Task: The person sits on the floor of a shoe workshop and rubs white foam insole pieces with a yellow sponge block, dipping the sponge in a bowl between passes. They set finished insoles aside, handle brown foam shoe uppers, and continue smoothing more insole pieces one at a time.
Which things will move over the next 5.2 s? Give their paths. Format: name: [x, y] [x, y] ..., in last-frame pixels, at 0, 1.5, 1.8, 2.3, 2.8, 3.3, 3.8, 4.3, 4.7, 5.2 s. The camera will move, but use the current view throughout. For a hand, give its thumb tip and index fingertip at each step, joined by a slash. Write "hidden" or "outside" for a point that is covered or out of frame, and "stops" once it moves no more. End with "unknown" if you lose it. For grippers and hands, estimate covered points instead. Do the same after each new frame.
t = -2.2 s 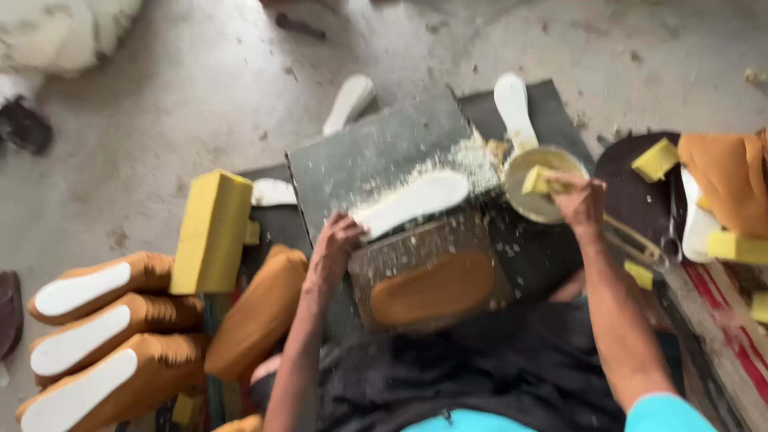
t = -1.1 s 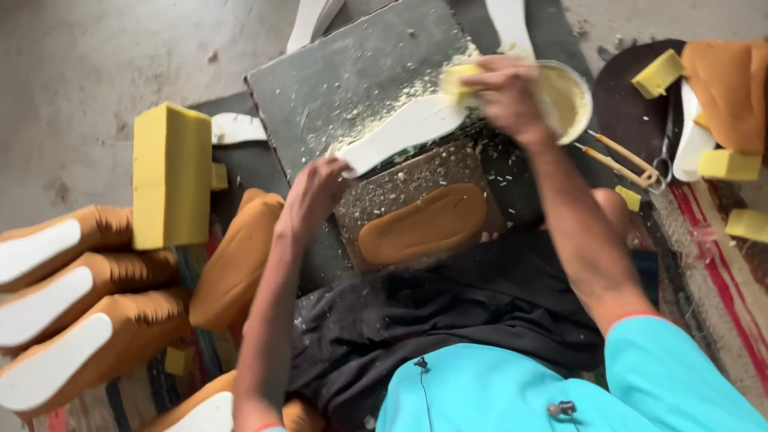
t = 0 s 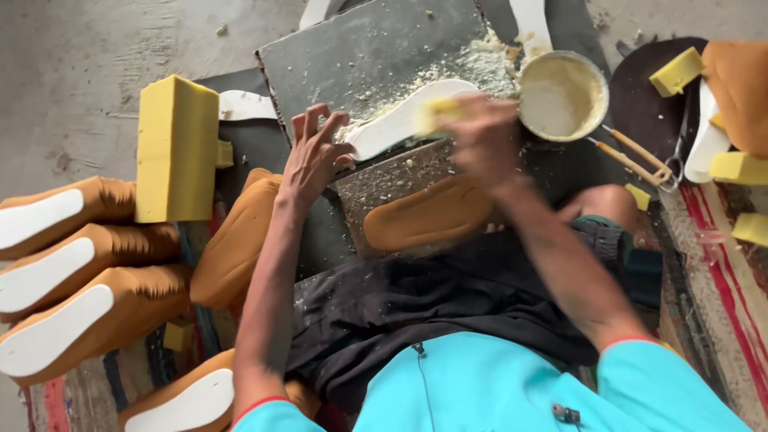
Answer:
white foam insole: [402, 121] [431, 216] [424, 222] [426, 219] [432, 219] [423, 220] [423, 220] [423, 220] [423, 220] hidden
brown fabric sole piece: hidden hidden hidden hidden hidden hidden [255, 229] [259, 235] [426, 273] [424, 205]
left hand: [355, 167]/[356, 153] [361, 240]/[327, 216] [365, 243]/[356, 240] [378, 232]/[357, 223] [388, 235]/[368, 226] [266, 204]/[252, 191] [251, 211]/[236, 209] [251, 223]/[249, 214] [399, 299]/[407, 276] [362, 226]/[357, 214]
right hand: [461, 127]/[441, 120] [487, 197]/[499, 182] [473, 203]/[489, 186] [477, 219]/[465, 210] [471, 241]/[443, 218] [520, 213]/[512, 212] [443, 264]/[445, 264] [436, 274]/[438, 268] [440, 269]/[442, 242] [477, 185]/[479, 176]

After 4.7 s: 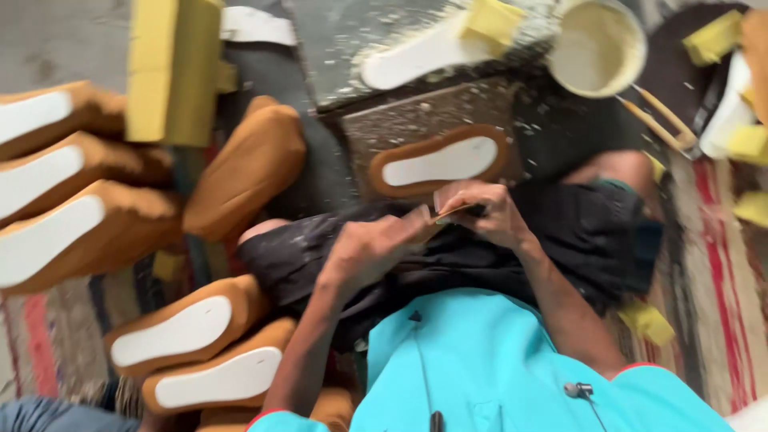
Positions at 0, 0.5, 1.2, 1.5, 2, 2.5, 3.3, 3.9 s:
brown fabric sole piece: [442, 218] [441, 150] [438, 151] [442, 157] stops
black cloth: [450, 258] [450, 258] [450, 258] [450, 258] [450, 258] [436, 285] [460, 280] [474, 335]
left hand: [407, 243]/[420, 220] [373, 163]/[370, 149] [375, 161]/[361, 160] [337, 205]/[330, 198] [323, 233]/[308, 221] [316, 239]/[296, 223] [325, 320]/[325, 305] [334, 418]/[307, 402]
right hand: [451, 217]/[456, 189] [504, 132]/[507, 122] [483, 138]/[499, 133] [493, 151]/[504, 153] [477, 254]/[474, 244] [481, 272]/[481, 256] [602, 216]/[610, 225] [637, 237]/[636, 244]

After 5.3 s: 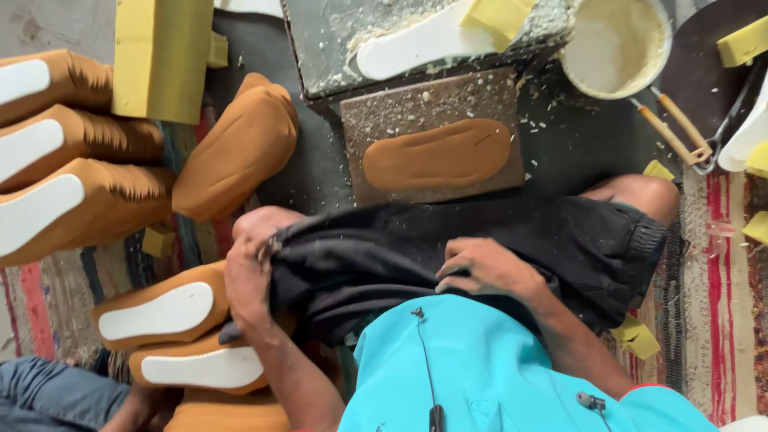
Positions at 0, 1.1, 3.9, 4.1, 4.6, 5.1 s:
black cloth: [450, 246] [468, 229] stops
stack of white foam insoles: hidden hidden [679, 228] [409, 154] [327, 179] [345, 247]
left hand: [267, 243]/[265, 239] [394, 80]/[392, 56] [452, 215]/[422, 178] [447, 193]/[405, 163] [351, 211]/[312, 184] [372, 259]/[335, 216]
right hand: [442, 291]/[443, 278] [540, 86]/[554, 92] [576, 231]/[617, 162] [448, 199]/[454, 162] [435, 261]/[432, 261] [430, 242]/[421, 235]

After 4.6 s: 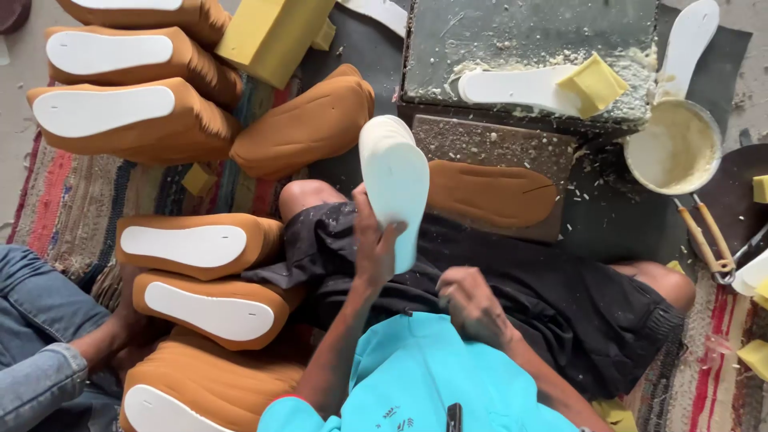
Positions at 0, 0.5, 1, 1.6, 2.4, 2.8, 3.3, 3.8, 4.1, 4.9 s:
yellow sponge block: [592, 84] [592, 84] [592, 84] [592, 84] [690, 141] [646, 250] [636, 241] [637, 236] [679, 208] [720, 117]
stack of white foam insoles: [395, 186] [377, 254] [489, 115] [480, 26] [583, 111] [669, 78] [643, 82] [608, 85] [657, 87] [728, 67]
left hand: [404, 222]/[380, 185] [392, 275]/[379, 222] [419, 160]/[401, 102] [467, 57]/outside [445, 143]/[438, 89] [551, 80]/[613, 58] [547, 81]/[599, 62] [461, 107]/[476, 51] [469, 116]/[483, 43] [473, 113]/[491, 88]
right hand: [451, 300]/[450, 298] [452, 280]/[449, 270] [573, 265]/[576, 263] [602, 253]/[600, 255] [695, 166]/[699, 143] [657, 273]/[656, 250] [641, 260]/[649, 245] [632, 254]/[640, 240] [652, 225]/[686, 205] [673, 135]/[704, 116]

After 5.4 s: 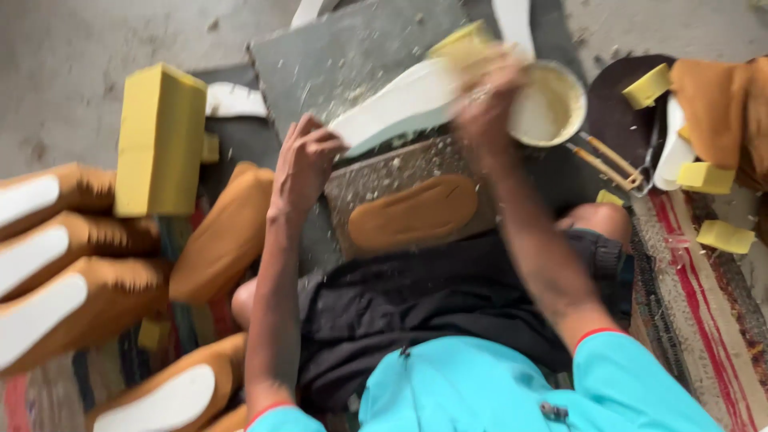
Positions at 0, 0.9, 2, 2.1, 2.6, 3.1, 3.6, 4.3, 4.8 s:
yellow sponge block: [463, 48] [387, 156] [434, 94] stops
stack of white foam insoles: [396, 108] [380, 133] stops
white foam insole: hidden hidden [349, 175] [366, 202] [428, 197] [415, 209] [411, 219] [422, 216] [409, 213]
left hand: [336, 158]/[347, 149] [395, 73]/[410, 35] [259, 236]/[259, 228] [275, 247]/[273, 241] [357, 229]/[339, 214] [350, 232]/[332, 218] [361, 228]/[344, 225] [371, 235]/[368, 215] [218, 211]/[212, 204]
right hand: [454, 98]/[458, 82] [406, 180]/[397, 155] [423, 143]/[433, 100] [431, 159]/[431, 126] [479, 179]/[494, 164] [463, 182]/[482, 160] [452, 198]/[463, 191] [458, 240]/[427, 217] [564, 196]/[560, 205]

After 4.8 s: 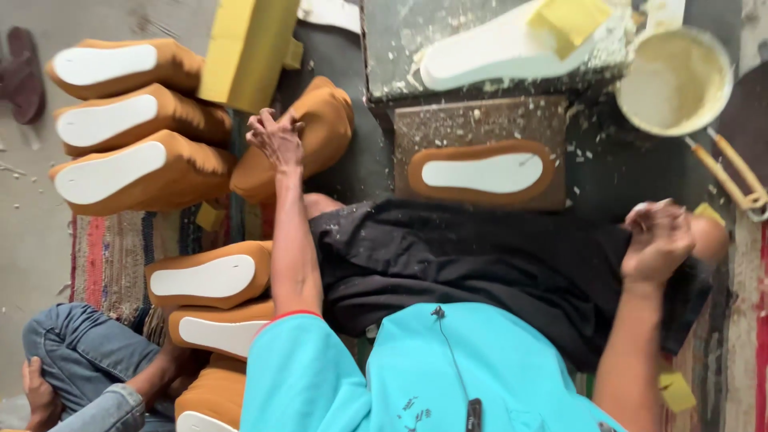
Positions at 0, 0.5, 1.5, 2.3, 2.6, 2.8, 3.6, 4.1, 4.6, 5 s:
yellow sponge block: [570, 22] [570, 22] [570, 22] [676, 14] [668, 103] [731, 64] [521, 27] [536, 80] [562, 58] [757, 24]
stack of white foam insoles: [510, 50] [510, 50] [510, 50] [542, 49] [541, 53] [544, 50] [577, 42] [585, 54] [554, 52] [554, 52]
brown fabric sole piece: [294, 142] [481, 225] [488, 175] [520, 173] stops
left hand: [293, 117]/[289, 108] [445, 241]/[455, 219] [419, 172]/[409, 165] [458, 101]/[458, 77] [452, 92]/[452, 73] [448, 95]/[453, 70] [469, 110]/[462, 97] [575, 24]/outside [453, 93]/[460, 78] [443, 91]/[444, 86]
right hand: [663, 204]/[653, 212] [491, 244]/[495, 218] [536, 171]/[553, 165] [630, 55]/[668, 22] [669, 114]/[675, 111] [680, 100]/[712, 86] [524, 66]/[527, 41] [495, 99]/[512, 75] [540, 107]/[533, 70] [682, 58]/[735, 21]

